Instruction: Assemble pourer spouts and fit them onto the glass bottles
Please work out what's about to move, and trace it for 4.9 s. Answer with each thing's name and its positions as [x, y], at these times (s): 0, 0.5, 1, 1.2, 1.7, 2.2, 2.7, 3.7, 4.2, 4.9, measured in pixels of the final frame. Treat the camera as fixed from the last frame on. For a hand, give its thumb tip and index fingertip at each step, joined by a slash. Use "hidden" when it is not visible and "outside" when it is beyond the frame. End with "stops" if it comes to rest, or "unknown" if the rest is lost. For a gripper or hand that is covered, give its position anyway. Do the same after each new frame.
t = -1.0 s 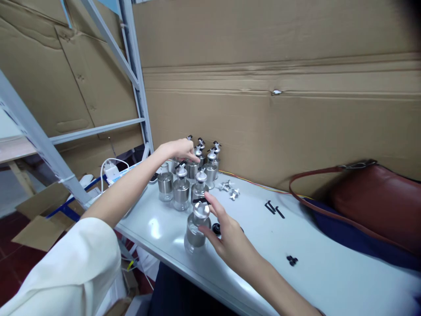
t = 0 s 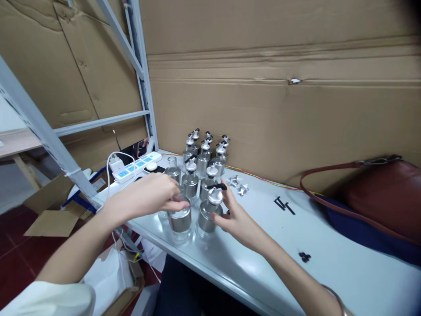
glass bottle with steel sleeve and fitted pourer: [209, 213] [209, 207] [211, 196] [212, 190] [212, 187] [215, 180] [214, 175] [217, 169] stops
open glass bottle with steel sleeve: [180, 217] [188, 202] [192, 191] [193, 187] [208, 187] stops
open glass bottle with steel sleeve: [172, 165] [173, 201] [177, 187] [178, 184] [176, 181] [176, 181] [176, 188] [191, 179] stops
left hand: [188, 206]/[167, 210] [192, 200]/[186, 195] [190, 183]/[190, 181] [188, 182]/[191, 176] [185, 146]/[184, 146] [172, 148]/[176, 151] [182, 184]/[172, 153] [183, 182]/[172, 156] [186, 178]/[170, 160] [259, 273]/[239, 267]
right hand: [209, 213]/[219, 176] [207, 206]/[215, 172] [210, 194]/[213, 172] [211, 191]/[213, 170] [212, 187]/[211, 171] [215, 180]/[211, 176] [214, 174]/[212, 171] [219, 180]/[219, 164] [240, 187]/[234, 180] [264, 208]/[255, 202]

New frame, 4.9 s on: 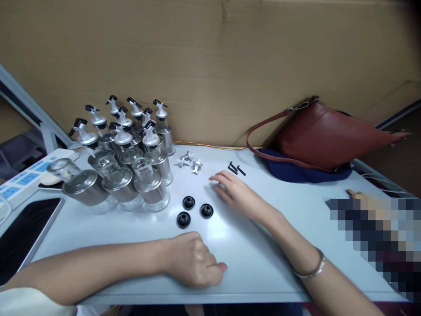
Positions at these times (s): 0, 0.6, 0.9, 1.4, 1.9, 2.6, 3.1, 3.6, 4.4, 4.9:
silver pourer spout body: [196, 167] [206, 176] [220, 191] [224, 241] [225, 245] [223, 234] [224, 234] [222, 231] [221, 229] [220, 228]
small black spout tip: hidden hidden hidden hidden hidden hidden hidden [245, 206] [245, 195] [246, 190]
left hand: [223, 268]/[203, 270] [231, 287]/[204, 267] [230, 269]/[204, 268] [224, 239]/[233, 250] [230, 246]/[229, 245] [234, 246]/[232, 246] [235, 244]/[232, 244] [232, 240]/[232, 242] [232, 234]/[229, 240] [230, 232]/[228, 240]
right hand: [219, 185]/[209, 180] [210, 177]/[202, 180] [221, 194]/[217, 191] [228, 241]/[219, 237] [230, 235]/[223, 238] [225, 225]/[225, 226] [260, 213]/[262, 214] [247, 208]/[246, 208] [242, 196]/[252, 197] [243, 189]/[255, 191]

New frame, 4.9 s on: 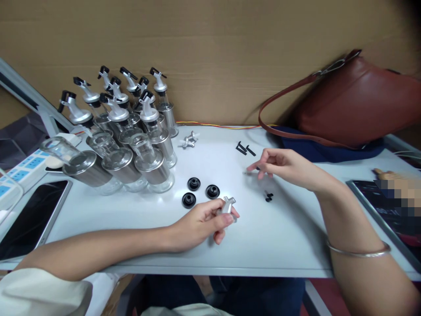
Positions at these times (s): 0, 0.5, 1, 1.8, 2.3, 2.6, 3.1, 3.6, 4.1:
silver pourer spout body: [228, 208] [228, 207] [227, 207] [223, 207] [224, 210] [226, 212] [226, 213] [219, 205] [220, 200]
small black spout tip: [257, 169] [251, 167] [239, 187] [236, 199] [237, 201] [240, 205] [240, 206] [233, 198] [230, 189]
left hand: [239, 212]/[235, 220] [238, 212]/[235, 220] [240, 213]/[236, 218] [235, 216]/[227, 219] [236, 218]/[229, 219] [239, 225]/[236, 225] [239, 223]/[237, 218] [237, 215]/[219, 206] [225, 204]/[222, 196]
right hand: [253, 168]/[267, 170] [249, 173]/[248, 171] [239, 195]/[238, 189] [237, 207]/[236, 201] [239, 204]/[231, 202] [242, 209]/[215, 200] [239, 207]/[227, 210] [236, 207]/[226, 200] [229, 193]/[227, 191]

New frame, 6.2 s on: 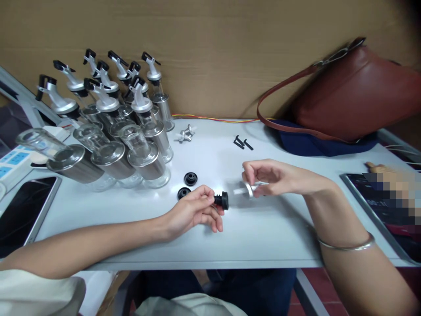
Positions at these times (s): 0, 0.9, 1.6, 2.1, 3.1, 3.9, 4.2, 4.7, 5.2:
silver pourer spout body: [249, 188] [231, 196] [232, 204] [231, 206] [228, 191] [223, 191] [222, 192] [221, 195] [218, 199]
left hand: [223, 194]/[212, 202] [227, 204]/[213, 196] [222, 213]/[213, 207] [221, 212]/[209, 209] [221, 204]/[214, 202] [224, 200]/[215, 197] [226, 205]/[215, 198] [227, 213]/[210, 202] [222, 220]/[209, 204]
right hand: [251, 197]/[257, 187] [232, 202]/[233, 194] [232, 210]/[240, 203] [233, 212]/[237, 204] [227, 193]/[224, 195] [225, 205]/[224, 192] [224, 212]/[223, 194] [226, 214]/[222, 196] [227, 217]/[222, 201]

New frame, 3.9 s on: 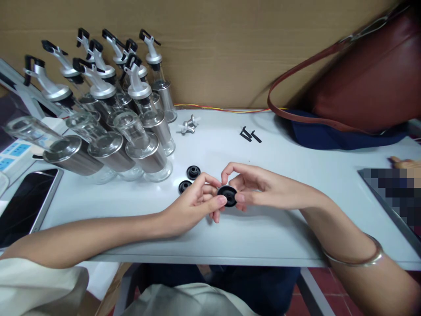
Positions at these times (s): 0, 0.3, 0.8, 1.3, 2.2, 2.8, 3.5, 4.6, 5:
silver pourer spout body: [228, 186] [228, 187] [226, 190] [223, 194] [222, 184] [219, 185] [226, 191] stops
small black spout tip: hidden hidden hidden hidden hidden [213, 171] [223, 177] stops
black pourer lever: [257, 137] [257, 137] [257, 137] [257, 137] [257, 137] [257, 137] [262, 151] [248, 150] [245, 154]
left hand: [230, 196]/[219, 192] [232, 202]/[219, 193] [232, 209]/[214, 198] [226, 217]/[213, 199] [227, 205]/[214, 190] [225, 203]/[220, 187] [225, 211]/[232, 198] stops
right hand: [230, 201]/[229, 187] [229, 208]/[228, 189] [231, 210]/[227, 191] [232, 214]/[227, 196] [235, 201]/[230, 183] [223, 201]/[228, 191] [265, 153]/[261, 153] [254, 155]/[252, 156] [251, 160]/[252, 160]

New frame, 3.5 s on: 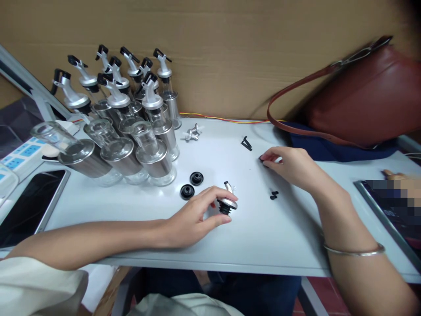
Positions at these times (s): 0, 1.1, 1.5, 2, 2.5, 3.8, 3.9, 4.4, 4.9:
black pourer lever: [262, 160] [249, 159] [246, 162] [250, 157] [250, 157] [231, 178] [230, 178] [229, 178] [234, 183]
left hand: [228, 217]/[234, 204] [230, 217]/[234, 205] [230, 218]/[234, 205] [230, 217]/[233, 204] [230, 216]/[233, 203] [231, 220]/[217, 188] [232, 219]/[217, 184] [230, 220]/[222, 178] [231, 220]/[226, 180]
right hand: [265, 162]/[261, 162] [254, 163]/[252, 164] [251, 168]/[252, 168] [252, 162]/[253, 164] [247, 166]/[255, 162] [230, 190]/[244, 185] [231, 189]/[244, 187] [229, 190]/[242, 186] [238, 189]/[242, 192]

